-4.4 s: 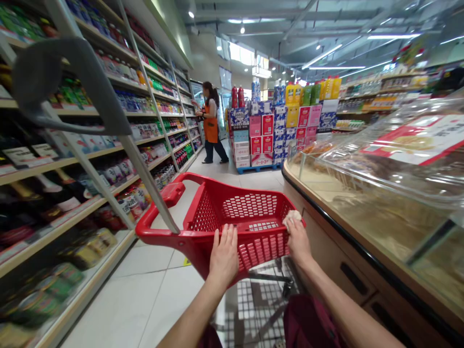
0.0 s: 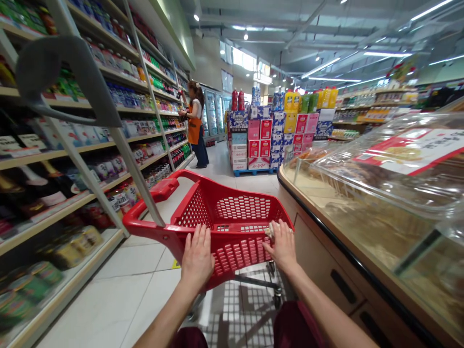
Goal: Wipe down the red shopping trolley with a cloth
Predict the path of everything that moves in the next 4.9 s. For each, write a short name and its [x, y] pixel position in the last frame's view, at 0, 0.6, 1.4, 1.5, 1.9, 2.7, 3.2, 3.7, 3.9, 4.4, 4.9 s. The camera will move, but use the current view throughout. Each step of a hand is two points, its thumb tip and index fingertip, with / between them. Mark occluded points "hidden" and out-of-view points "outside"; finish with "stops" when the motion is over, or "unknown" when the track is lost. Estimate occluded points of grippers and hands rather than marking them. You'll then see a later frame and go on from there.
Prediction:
small white cloth: [270, 231] [285, 236] [280, 232] [287, 235] [276, 238] [284, 249] [280, 259] [256, 243] [247, 258] [221, 276] [170, 237]
left hand: [209, 252]/[209, 230] [210, 253]/[210, 230] [216, 252]/[214, 230] [216, 252]/[214, 230] [216, 251]/[213, 230] [216, 253]/[214, 232] [216, 256]/[214, 233] [215, 260]/[215, 234] [211, 261]/[211, 234] [173, 256]/[170, 229] [153, 253]/[157, 226]
right hand: [268, 240]/[272, 224] [290, 236]/[282, 234] [276, 234]/[277, 232] [289, 234]/[289, 228] [276, 237]/[281, 228] [286, 260]/[279, 251] [288, 262]/[280, 251] [265, 260]/[256, 249] [253, 264]/[241, 257] [227, 271]/[217, 263] [183, 261]/[171, 255]

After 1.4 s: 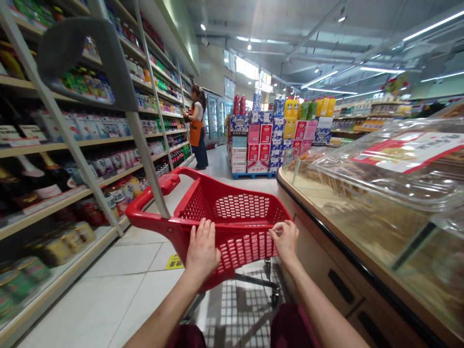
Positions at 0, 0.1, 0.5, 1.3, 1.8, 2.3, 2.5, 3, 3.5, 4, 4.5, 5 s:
small white cloth: [279, 230] [286, 233] [275, 236] [282, 247] [279, 257] [254, 238] [245, 254] [219, 270] [169, 227] [214, 237] [248, 255] [256, 240]
left hand: [214, 246]/[213, 224] [214, 246]/[213, 224] [215, 246]/[212, 225] [214, 247]/[213, 226] [214, 250]/[213, 227] [213, 254]/[214, 228] [209, 254]/[210, 228] [172, 246]/[170, 219] [151, 243]/[157, 217] [152, 241]/[157, 216] [198, 243]/[203, 220] [203, 238]/[207, 219]
right hand: [275, 231]/[276, 230] [287, 232]/[288, 227] [275, 235]/[280, 227] [284, 259]/[278, 250] [287, 261]/[278, 249] [263, 256]/[254, 244] [252, 260]/[240, 252] [224, 265]/[215, 257] [181, 252]/[170, 245] [225, 252]/[214, 247] [257, 251]/[248, 243] [268, 246]/[259, 236]

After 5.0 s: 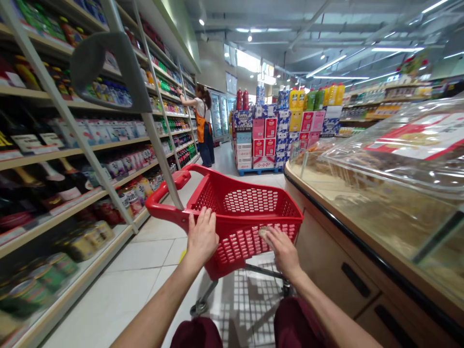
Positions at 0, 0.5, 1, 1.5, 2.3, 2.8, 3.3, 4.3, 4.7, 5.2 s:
small white cloth: [265, 234] [295, 219] [283, 221] [280, 222] [290, 222] [267, 221] [270, 222] [258, 223] [248, 222] [204, 212]
left hand: [213, 232]/[215, 214] [213, 237]/[214, 216] [212, 238]/[213, 218] [214, 236]/[213, 217] [217, 241]/[214, 218] [218, 241]/[216, 218] [217, 243]/[218, 219] [221, 243]/[219, 220] [164, 231]/[164, 211] [163, 239]/[173, 213]
right hand: [277, 239]/[267, 230] [302, 227]/[296, 216] [282, 228]/[282, 213] [289, 230]/[278, 217] [299, 232]/[289, 218] [287, 232]/[273, 218] [278, 233]/[266, 218] [270, 233]/[261, 217] [254, 230]/[247, 215] [214, 215]/[200, 199]

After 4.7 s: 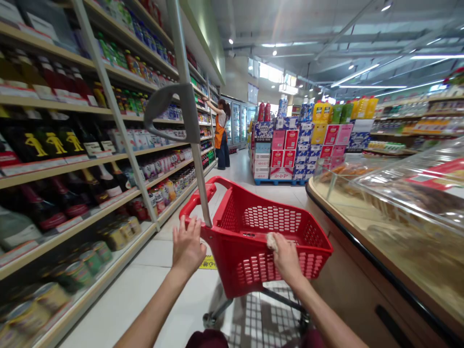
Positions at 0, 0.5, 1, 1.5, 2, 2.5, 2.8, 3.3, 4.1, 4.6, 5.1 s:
small white cloth: [272, 241] [235, 228] [205, 212] [206, 197] [221, 248] [234, 223] [241, 236] [262, 235] [306, 243] [320, 241] [318, 258]
left hand: [199, 242]/[199, 222] [198, 249]/[206, 225] [203, 252]/[211, 226] [203, 253]/[211, 226] [199, 253]/[209, 226] [200, 250]/[209, 225] [210, 247]/[215, 223] [242, 251]/[246, 230] [251, 260]/[253, 235] stops
right hand: [279, 251]/[271, 234] [243, 232]/[231, 216] [208, 218]/[198, 212] [220, 219]/[203, 214] [231, 259]/[220, 252] [243, 251]/[231, 239] [249, 254]/[238, 239] [278, 248]/[266, 232] [324, 258]/[312, 240] [325, 264]/[315, 244] [325, 274]/[314, 253]

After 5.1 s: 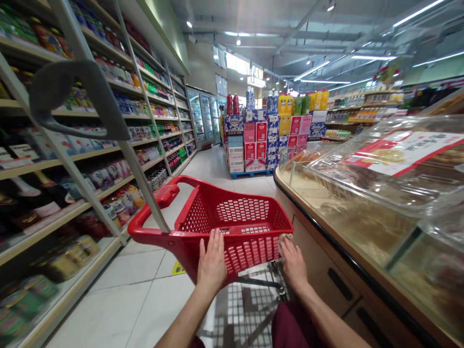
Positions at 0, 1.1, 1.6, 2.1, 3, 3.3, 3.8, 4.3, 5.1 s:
small white cloth: [283, 240] [232, 248] [202, 264] [167, 241] [143, 219] [132, 183] [136, 208] [148, 219] [229, 234]
left hand: [222, 257]/[222, 233] [211, 271]/[216, 245] [177, 285]/[182, 256] [155, 291]/[160, 258] [145, 259]/[151, 230] [147, 257]/[152, 228] [147, 261]/[153, 233] [148, 262]/[153, 233] [187, 249]/[191, 226]
right hand: [290, 253]/[280, 237] [239, 262]/[227, 253] [206, 268]/[195, 261] [176, 267]/[166, 257] [151, 220]/[138, 215] [147, 199]/[128, 193] [151, 207]/[128, 204] [163, 226]/[144, 224] [233, 241]/[223, 230]

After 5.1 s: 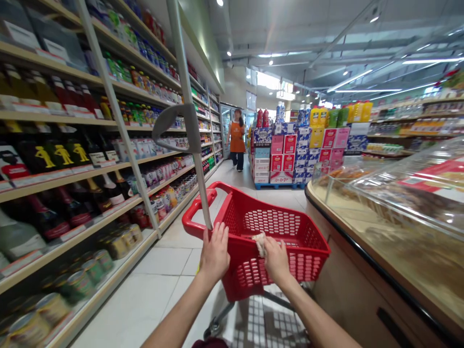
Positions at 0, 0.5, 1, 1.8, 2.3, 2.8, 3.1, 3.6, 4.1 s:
small white cloth: [260, 243] [278, 238] [306, 238] [323, 247] [315, 244] [281, 240] [284, 242] [274, 242] [223, 225]
left hand: [223, 250]/[227, 229] [233, 256]/[235, 232] [237, 258]/[237, 235] [237, 261]/[238, 237] [238, 263]/[239, 237] [240, 262]/[240, 237] [240, 263]/[241, 238] [214, 243]/[213, 224] [211, 234]/[212, 224]
right hand: [264, 250]/[254, 238] [285, 250]/[278, 234] [312, 247]/[303, 234] [325, 260]/[314, 242] [317, 256]/[308, 239] [290, 251]/[280, 235] [290, 254]/[279, 237] [283, 254]/[272, 238] [230, 240]/[224, 224]

